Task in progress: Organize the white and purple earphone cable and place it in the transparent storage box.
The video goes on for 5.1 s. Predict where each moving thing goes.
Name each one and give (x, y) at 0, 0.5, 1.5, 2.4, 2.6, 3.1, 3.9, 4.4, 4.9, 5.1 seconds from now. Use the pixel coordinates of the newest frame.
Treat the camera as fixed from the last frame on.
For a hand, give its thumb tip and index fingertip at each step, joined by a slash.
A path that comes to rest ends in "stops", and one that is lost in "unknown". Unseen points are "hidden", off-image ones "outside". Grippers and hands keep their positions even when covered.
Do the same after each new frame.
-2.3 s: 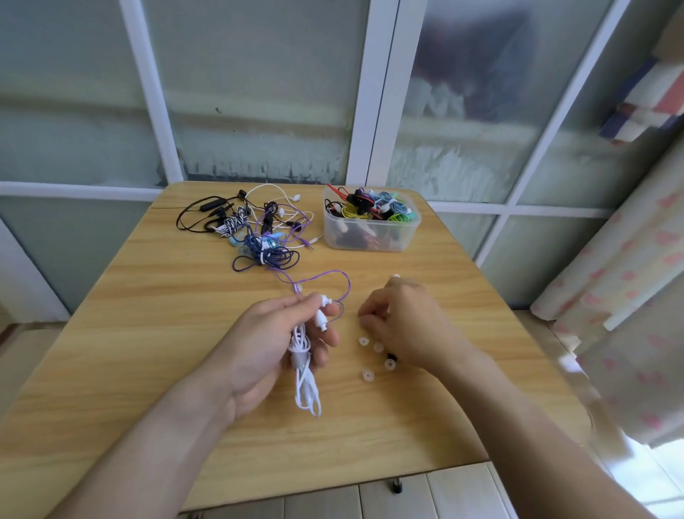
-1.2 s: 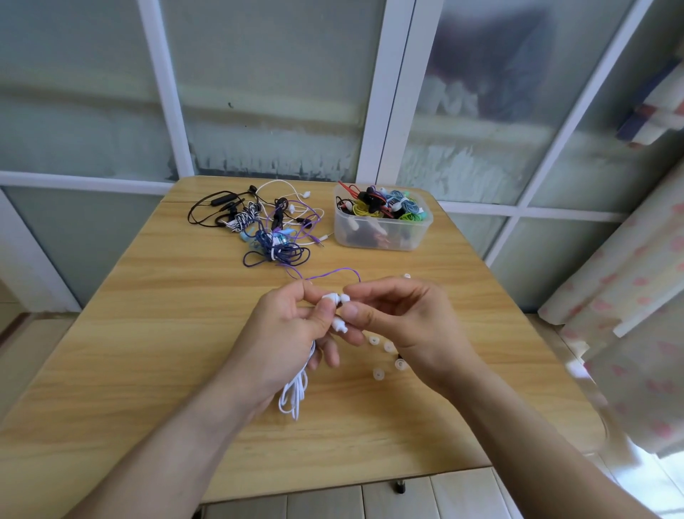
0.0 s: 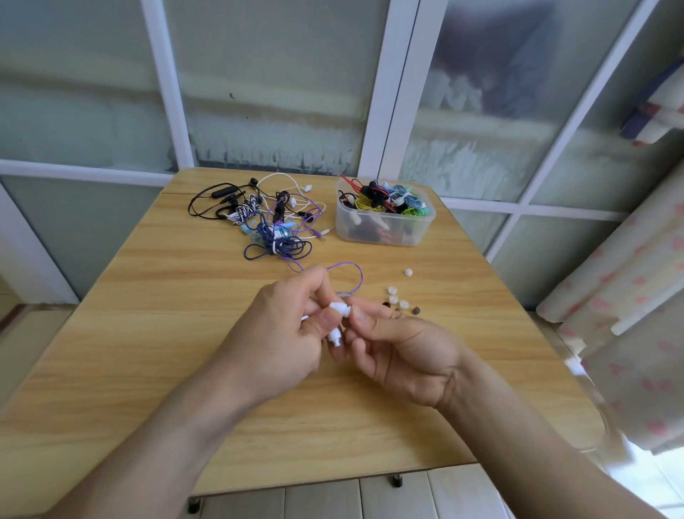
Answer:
white earphones: (335, 324) (331, 316) (303, 347) (311, 345) (317, 343) (325, 343) (328, 341) (329, 331) (321, 328) (318, 329)
white ear tip: (346, 310) (340, 295) (348, 297) (347, 287) (335, 277) (342, 285) (337, 279) (337, 267) (333, 267) (327, 266)
white ear tip: (393, 299) hidden hidden hidden hidden hidden hidden (364, 276) (355, 285) (348, 283)
left hand: (336, 309)/(331, 316) (330, 294)/(329, 308) (340, 291)/(347, 300) (338, 286)/(345, 290) (329, 280)/(339, 279) (348, 300)/(347, 292) (348, 303)/(340, 268) (353, 295)/(338, 259) (346, 289)/(335, 262) (339, 286)/(329, 260)
right hand: (346, 319)/(325, 306) (345, 302)/(342, 292) (355, 301)/(352, 293) (361, 285)/(348, 274) (351, 295)/(355, 285) (354, 308)/(350, 293) (396, 296)/(396, 302) (365, 284)/(364, 270) (355, 299)/(361, 283) (356, 291)/(353, 283)

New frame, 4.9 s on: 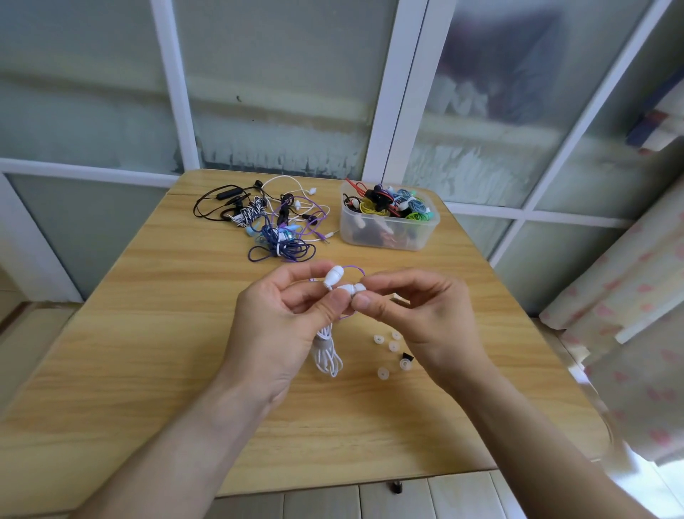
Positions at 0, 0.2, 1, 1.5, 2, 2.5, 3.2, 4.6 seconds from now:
white earphones: (325, 332) (321, 333) (329, 349) (332, 356) (329, 352) (335, 359) (325, 350) (339, 295)
white ear tip: (338, 271) (332, 269) (360, 298) (359, 301) (353, 291) (348, 292) (345, 285) (346, 291)
white ear tip: (359, 289) (352, 288) (368, 317) (367, 318) (364, 311) (358, 308) (357, 298) hidden
left hand: (350, 294)/(339, 266) (343, 290)/(333, 263) (362, 317)/(364, 299) (362, 315)/(368, 309) (362, 308)/(360, 300) (357, 312)/(360, 310) (352, 301)/(350, 295) (338, 301)/(340, 299)
right hand: (359, 304)/(366, 287) (361, 296)/(357, 287) (372, 327)/(374, 317) (368, 330)/(371, 312) (372, 319)/(357, 306) (363, 311)/(361, 305) (358, 310)/(359, 294) (349, 299)/(336, 304)

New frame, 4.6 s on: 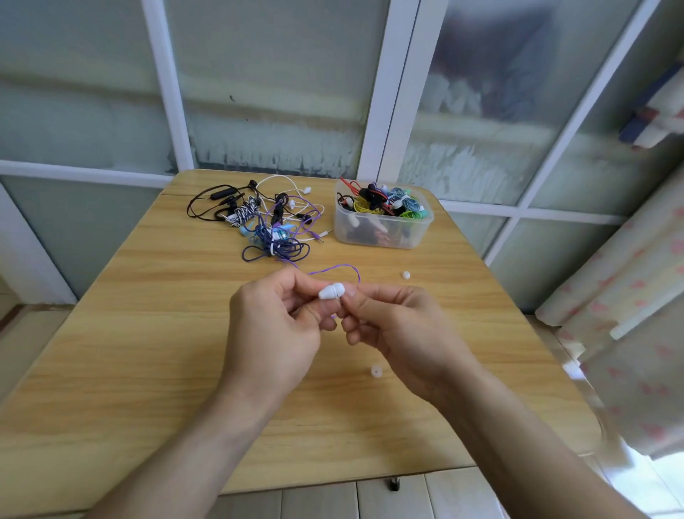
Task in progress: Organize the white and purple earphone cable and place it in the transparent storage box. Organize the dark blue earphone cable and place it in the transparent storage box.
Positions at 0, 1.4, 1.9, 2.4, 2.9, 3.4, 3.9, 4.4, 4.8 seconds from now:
white earphones: (331, 293) (339, 302) (312, 281) (332, 239) (328, 217) (325, 194) (321, 172) stops
dark blue earphones: (279, 249) (279, 249) (279, 249) (279, 249) (279, 249) (279, 249) (279, 249) (279, 249) (283, 234)
purple earphones: (324, 270) (324, 270) (324, 270) (324, 270) (313, 281) (317, 283) (312, 290) (311, 281) (311, 281)
left hand: (330, 299)/(332, 297) (323, 294)/(323, 278) (333, 283)/(321, 269) (325, 281)/(313, 238) (303, 264)/(306, 253) (289, 255)/(300, 249) (265, 271)/(280, 258) (245, 270)/(245, 239) (244, 262)/(241, 243)
right hand: (342, 297)/(328, 302) (349, 282)/(347, 271) (337, 273)/(335, 267) (332, 236)/(325, 227) (345, 183)/(349, 184) (348, 193)/(352, 195) (302, 294)/(313, 273) (288, 229)/(313, 248) (258, 206)/(265, 213)

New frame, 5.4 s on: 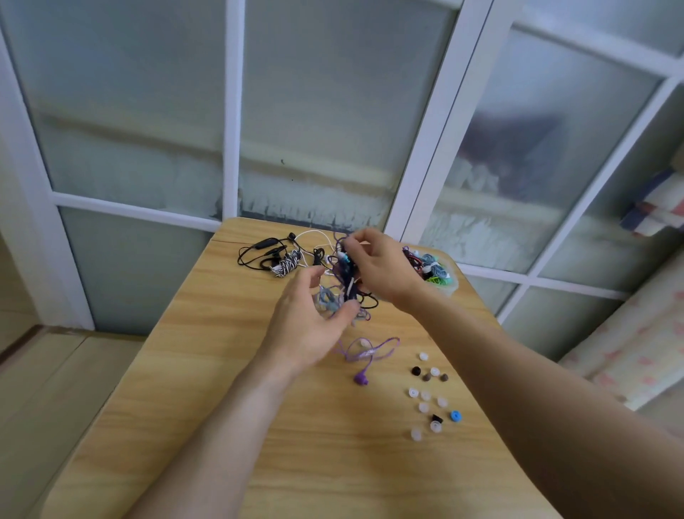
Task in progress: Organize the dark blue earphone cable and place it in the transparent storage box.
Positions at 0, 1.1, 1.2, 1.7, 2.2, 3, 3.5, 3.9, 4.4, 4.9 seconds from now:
dark blue earphones: (348, 278) (337, 282) (334, 282) (338, 271) (343, 274) (373, 283) (377, 287) (364, 292) (373, 331) (367, 367)
light blue earphones: (327, 301) (304, 303) (307, 301) (310, 291) (309, 289) (283, 267) (293, 347) stops
purple earphones: (363, 348) (325, 337) (326, 337) (330, 336) (335, 337) (326, 334) (294, 308) stops
left hand: (354, 302)/(326, 269) (308, 259)/(309, 274) (311, 260)/(316, 271) (305, 272)/(309, 266) (328, 292)/(314, 282) (290, 265)/(287, 252) (298, 289)/(285, 265) (369, 310)/(364, 271) (370, 327)/(377, 328) (348, 363)/(346, 336)
right hand: (345, 237)/(345, 248) (342, 272)/(334, 272) (326, 276)/(319, 282) (338, 284)/(335, 270) (337, 284)/(344, 271) (373, 283)/(372, 275) (379, 271)/(369, 274) (382, 310)/(358, 276) (389, 365)/(381, 323) (384, 378)/(382, 372)

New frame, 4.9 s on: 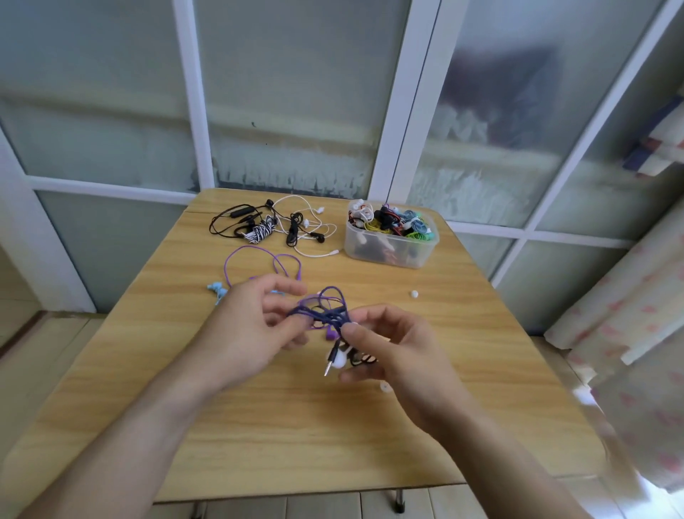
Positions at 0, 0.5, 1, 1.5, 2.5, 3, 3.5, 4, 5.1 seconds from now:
dark blue earphones: (333, 323) (350, 324) (312, 356) (312, 391) (330, 396) (332, 397) (329, 388) (327, 397) (309, 389)
white ear tip: (400, 312) (400, 312) (400, 312) (400, 312) (371, 308) (370, 310) (369, 312) (372, 326) (349, 316)
left hand: (310, 319)/(307, 293) (299, 309)/(313, 308) (290, 278)/(302, 297) (335, 287)/(339, 305) (365, 304)/(364, 305) (357, 317)/(373, 303) (351, 314)/(359, 305) (353, 325)/(365, 318) (333, 315)/(343, 314)
right hand: (343, 331)/(342, 325) (363, 333)/(348, 303) (311, 402)/(320, 370) (429, 306)/(417, 304) (380, 316)/(374, 301) (381, 315)/(380, 306) (380, 322)/(372, 309) (375, 335)/(369, 322) (354, 325)/(351, 309)

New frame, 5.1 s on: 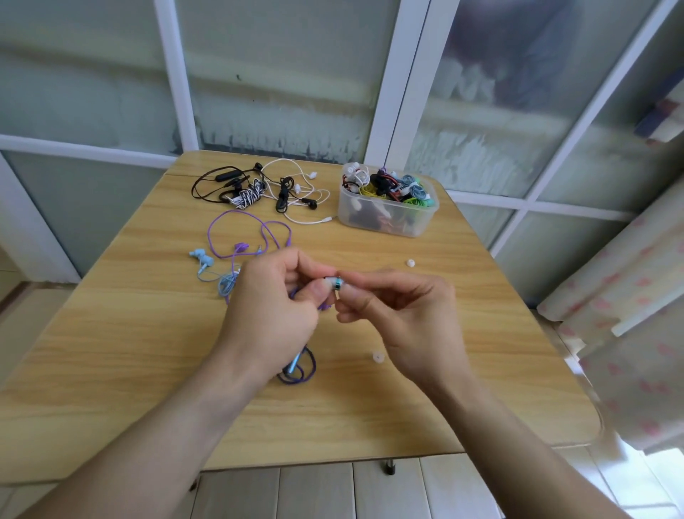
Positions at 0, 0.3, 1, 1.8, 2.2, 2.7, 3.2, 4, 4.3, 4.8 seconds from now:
dark blue earphones: (297, 360) (295, 365) (309, 361) (320, 365) (314, 367) (321, 355) (320, 356) (310, 346) (309, 350) (308, 352)
white ear tip: (410, 262) (410, 262) (410, 264) (391, 272) (374, 280) hidden hidden (355, 283) (359, 295) (361, 298)
left hand: (323, 282)/(334, 281) (319, 289)/(328, 282) (332, 269)/(344, 269) (325, 279)/(352, 272) (345, 271)/(359, 275) (350, 277)/(353, 266) (345, 283)/(348, 271) (339, 280)/(349, 268) (344, 292)/(354, 281) (346, 297)/(356, 290)
right hand: (345, 292)/(343, 276) (344, 287)/(332, 274) (412, 263)/(412, 263) (366, 286)/(352, 275) (352, 282)/(351, 275) (363, 280)/(362, 275) (358, 285)/(360, 269) (364, 296)/(353, 272) (367, 298)/(359, 290) (368, 300)/(353, 295)

